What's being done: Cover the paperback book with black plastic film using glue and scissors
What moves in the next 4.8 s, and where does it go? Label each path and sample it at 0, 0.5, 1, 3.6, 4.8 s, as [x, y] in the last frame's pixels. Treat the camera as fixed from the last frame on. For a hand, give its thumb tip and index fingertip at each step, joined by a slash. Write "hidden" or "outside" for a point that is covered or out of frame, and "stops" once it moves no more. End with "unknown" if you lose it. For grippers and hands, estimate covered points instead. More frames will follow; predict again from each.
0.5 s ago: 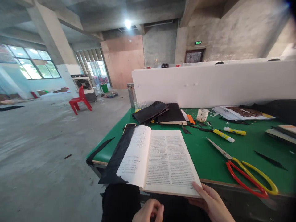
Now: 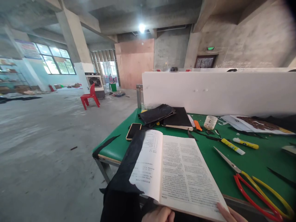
paperback book: [169, 164] [174, 165] [175, 164] hidden [175, 150]
black plastic film book cover: [129, 163] [129, 163] [129, 163] [194, 185] [212, 182]

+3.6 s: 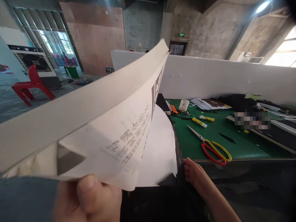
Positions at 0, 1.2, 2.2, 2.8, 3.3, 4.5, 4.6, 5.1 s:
paperback book: hidden [159, 137] hidden [160, 148] [164, 147] stops
black plastic film book cover: [178, 163] [189, 155] [116, 155] [118, 154] [119, 156] [122, 157] stops
right hand: [185, 158]/[181, 164] [195, 173]/[191, 176] unknown

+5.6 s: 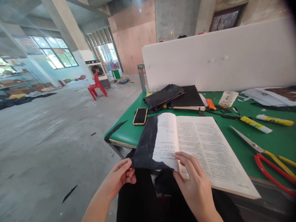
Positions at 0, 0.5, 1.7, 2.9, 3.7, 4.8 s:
paperback book: [191, 147] [190, 146] [189, 147] [185, 143] [180, 150] [173, 141]
black plastic film book cover: [146, 146] [146, 146] [146, 146] [142, 143] stops
left hand: [133, 161]/[130, 170] [133, 161]/[129, 170] [132, 161]/[129, 172] [127, 160]/[128, 160] [128, 150]/[127, 146] [128, 155]/[128, 151]
right hand: [182, 168]/[176, 157] [182, 170]/[177, 158] [177, 167]/[173, 150] [159, 180]/[154, 159] [154, 128]/[154, 129] [140, 151]/[142, 148]

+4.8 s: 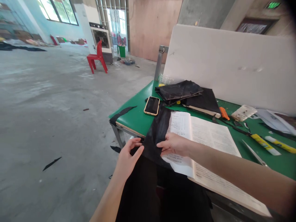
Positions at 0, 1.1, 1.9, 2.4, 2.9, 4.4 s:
paperback book: [201, 145] [203, 144] [204, 144] [205, 143] [211, 145] [230, 155]
left hand: [143, 146]/[141, 141] [142, 146]/[141, 141] [143, 147]/[141, 142] [141, 145]/[142, 143] [144, 142]/[147, 146] [141, 146]/[139, 147]
right hand: [157, 145]/[158, 142] [157, 152]/[159, 145] [155, 152]/[161, 144] [155, 148]/[159, 143] [161, 146]/[158, 147] [216, 179]/[222, 167]

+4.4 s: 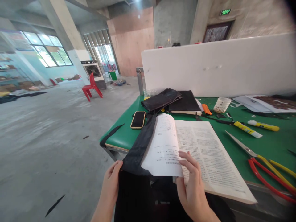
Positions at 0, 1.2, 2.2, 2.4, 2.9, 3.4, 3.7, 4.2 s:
paperback book: [190, 150] hidden [179, 153] [178, 153] stops
black plastic film book cover: [139, 148] [137, 146] [137, 146] [137, 145] stops
left hand: [124, 161]/[124, 163] [154, 117]/[154, 116] [155, 118]/[155, 118] [156, 118]/[155, 118] [155, 116]/[153, 117] [149, 112]/[148, 114] [150, 116]/[148, 115] [151, 115]/[148, 114]

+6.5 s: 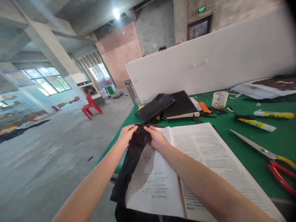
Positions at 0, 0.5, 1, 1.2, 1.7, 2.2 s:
black plastic film book cover: [131, 162] [132, 160] [133, 160] [132, 161] [129, 164] [126, 167]
right hand: [144, 128]/[149, 129] [146, 127]/[150, 129] [145, 127]/[150, 130] [144, 127]/[148, 129] [145, 129]/[146, 131] [158, 217]/[154, 195]

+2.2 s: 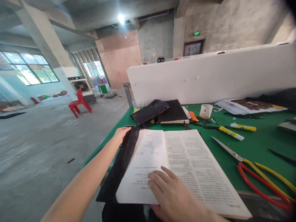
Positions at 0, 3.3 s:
black plastic film book cover: [121, 163] [133, 203]
left hand: [131, 127]/[131, 129] outside/[215, 210]
right hand: [151, 204]/[148, 185] [249, 201]/[241, 203]

